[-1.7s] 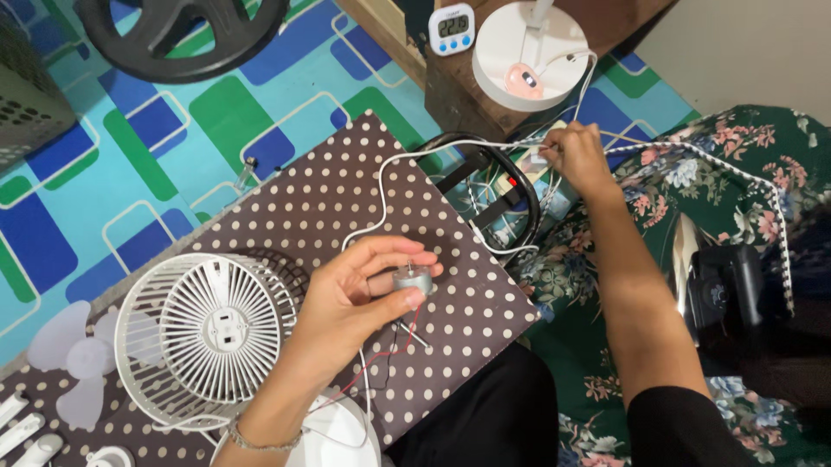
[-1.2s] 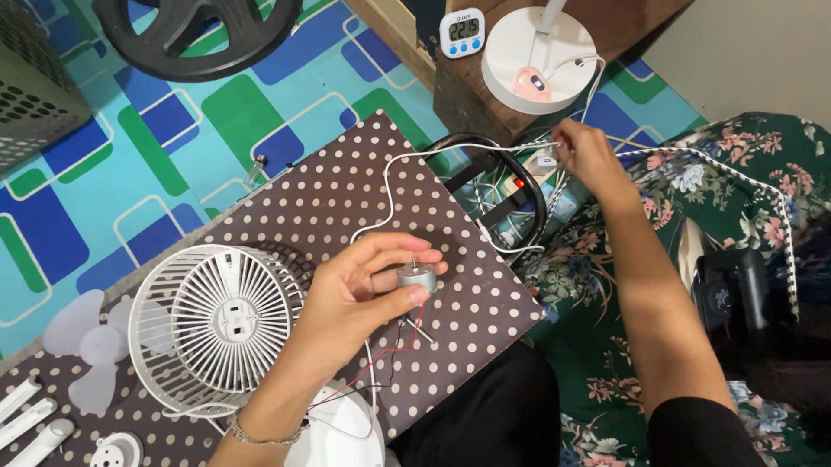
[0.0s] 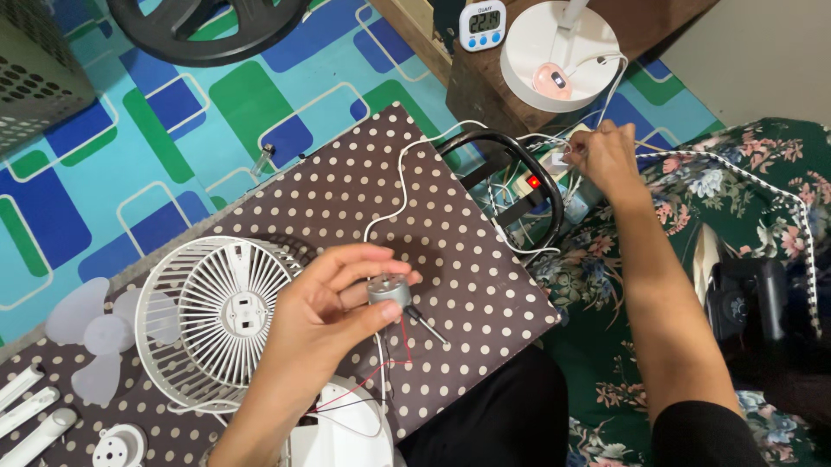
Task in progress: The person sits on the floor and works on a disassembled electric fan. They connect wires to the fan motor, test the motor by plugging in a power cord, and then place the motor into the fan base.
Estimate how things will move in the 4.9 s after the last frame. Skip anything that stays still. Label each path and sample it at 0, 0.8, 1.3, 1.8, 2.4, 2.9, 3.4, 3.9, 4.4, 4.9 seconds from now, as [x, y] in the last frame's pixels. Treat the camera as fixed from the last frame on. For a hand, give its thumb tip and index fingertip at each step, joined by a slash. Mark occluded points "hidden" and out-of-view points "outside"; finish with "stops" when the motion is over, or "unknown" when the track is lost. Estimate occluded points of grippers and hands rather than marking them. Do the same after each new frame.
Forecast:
small silver fan motor: [388, 292] [377, 273] [391, 262] [396, 257] [395, 257] [377, 286] [384, 285] [381, 289] [381, 293] [378, 303]
black-handled screwdriver: [423, 323] [423, 323] [423, 323] [423, 323] [422, 306] [487, 290] [424, 298] [422, 293] [413, 302] [417, 296]
left hand: [394, 308]/[391, 256] [395, 293]/[377, 231] [401, 276]/[393, 223] [399, 278]/[392, 224] [396, 273]/[389, 217] [385, 307]/[353, 237] [401, 306]/[360, 266] [397, 308]/[351, 283] [396, 312]/[357, 276] [386, 325]/[350, 284]
right hand: [564, 158]/[571, 149] [564, 153]/[568, 153] [567, 152]/[574, 153] [568, 165]/[573, 140] [420, 314]/[423, 291] [481, 289]/[485, 278] [442, 307]/[442, 296] [440, 306]/[443, 297] [435, 313]/[438, 306] [431, 316]/[437, 292]

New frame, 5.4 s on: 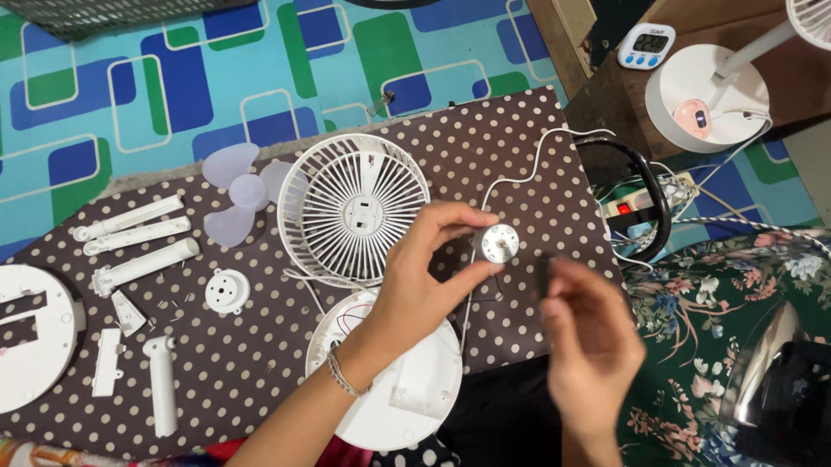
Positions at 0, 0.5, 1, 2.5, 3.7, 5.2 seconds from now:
small silver fan motor: [499, 244] [486, 261] [481, 267] [202, 364] [218, 394] [205, 343]
black-handled screwdriver: [545, 276] [576, 294] [576, 274] [528, 260] [539, 252] [542, 251]
left hand: [498, 267]/[480, 219] [488, 288]/[461, 230] [486, 296]/[447, 242] [230, 381]/[146, 377] [237, 402]/[172, 395] [187, 363]/[209, 334]
right hand: [547, 296]/[561, 270] [575, 297]/[613, 292] [572, 277]/[605, 279] [525, 267]/[537, 267] [548, 274]/[552, 272] [549, 275]/[554, 273]

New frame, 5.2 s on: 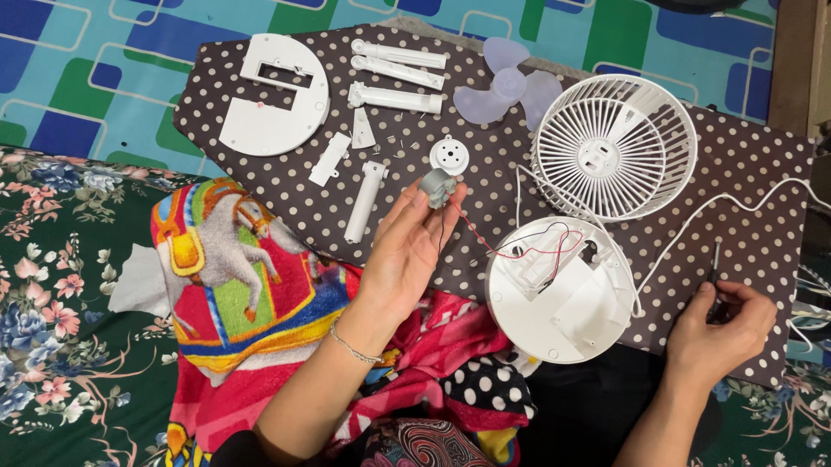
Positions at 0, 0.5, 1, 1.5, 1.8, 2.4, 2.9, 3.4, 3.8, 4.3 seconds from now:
small silver fan motor: [438, 188] [439, 189] [444, 190] [458, 204] [466, 219] [474, 219] [475, 223] [469, 221] [473, 221] [554, 235]
left hand: [421, 195]/[439, 182] [420, 195]/[440, 189] [429, 200]/[437, 182] [448, 222]/[439, 185] [457, 236]/[439, 194] [465, 238]/[450, 199] [467, 241]/[451, 202] [462, 241]/[445, 200] [466, 239]/[454, 191] [546, 258]/[537, 195]
right hand: [704, 303]/[715, 303] [704, 302]/[715, 302] [703, 304]/[715, 303] [664, 309]/[709, 273] [479, 283]/[495, 224] [514, 285]/[554, 220] [474, 290]/[495, 227] [467, 288]/[488, 223] [480, 291]/[514, 218] [570, 309]/[634, 241]

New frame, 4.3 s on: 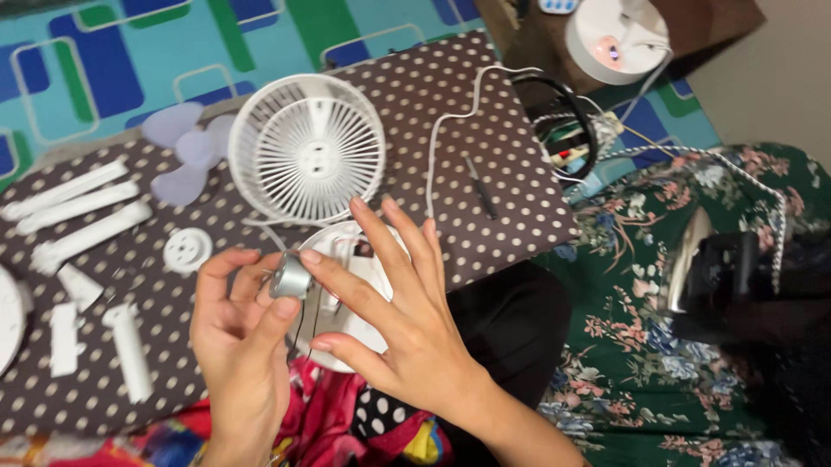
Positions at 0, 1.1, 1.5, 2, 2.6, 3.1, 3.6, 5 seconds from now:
small silver fan motor: [291, 278] [252, 251] [235, 257] [315, 233] [460, 188] [452, 198] [460, 192] [420, 195]
white USB power cord of the fan: [473, 112] [424, 150] [424, 155] [420, 147] [425, 62] [377, 62] stops
thin white charging cable: [567, 179] [567, 179] [567, 179] [567, 179] [567, 179] [549, 164] [597, 135] [579, 116]
left hand: [293, 303]/[252, 255] [255, 259]/[219, 226] [236, 261]/[212, 234] [314, 248]/[280, 196] [457, 212]/[430, 145] [450, 220]/[423, 158] [457, 215]/[431, 153] [418, 217]/[388, 156]
right hand: [312, 346]/[311, 259] [588, 142]/[592, 128] [595, 139]/[592, 132] [598, 128]/[597, 118] [561, 136]/[569, 120] [554, 176]/[557, 149] [599, 133]/[595, 130] [593, 127]/[595, 129]

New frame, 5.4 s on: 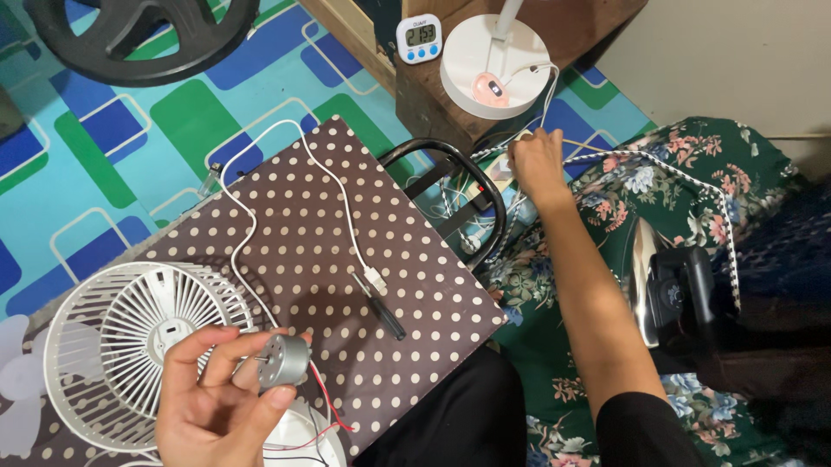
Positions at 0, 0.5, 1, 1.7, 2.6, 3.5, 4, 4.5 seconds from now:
small silver fan motor: [284, 361] [284, 363] [269, 375] outside outside outside outside outside
white USB power cord of the fan: [222, 178] [222, 178] [222, 178] [222, 178] [222, 178] [222, 178] [222, 178] [207, 225]
left hand: [284, 388]/[229, 332] [281, 393]/[228, 336] [272, 408]/[211, 346] outside/[27, 457] outside outside outside outside
right hand: [507, 160]/[511, 159] [505, 155]/[508, 157] [507, 163]/[515, 156] [270, 368]/[254, 320] outside outside outside [309, 408]/[315, 396]

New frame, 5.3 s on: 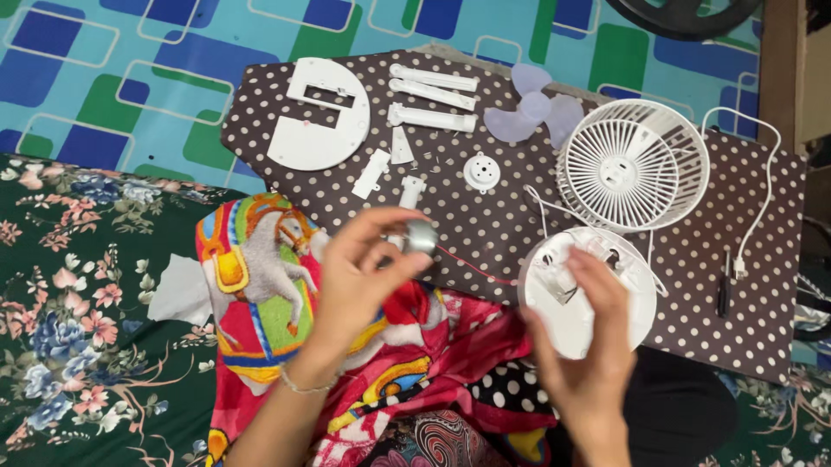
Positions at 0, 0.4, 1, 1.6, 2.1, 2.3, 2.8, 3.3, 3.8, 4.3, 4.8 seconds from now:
small silver fan motor: [419, 239] [502, 279] [559, 287] [552, 275] [544, 250] [549, 252] [535, 238] [528, 230] [520, 236] [516, 251] [517, 265]
left hand: [422, 263]/[415, 220] [502, 308]/[502, 260] [556, 319]/[562, 268] [547, 301]/[551, 259] [545, 265]/[546, 228] [546, 265]/[551, 230] [539, 257]/[538, 216] [534, 252]/[527, 213] [515, 259]/[515, 218] [511, 271]/[515, 233] [510, 280]/[522, 253]
right hand: [526, 307]/[572, 260] [515, 304]/[532, 275] [577, 304]/[595, 294] [579, 291]/[588, 291] [558, 273]/[569, 270] [573, 263]/[583, 259] [560, 265]/[569, 264] [559, 266]/[567, 265] [552, 252]/[566, 225] [544, 266]/[554, 255] [546, 250]/[553, 247]

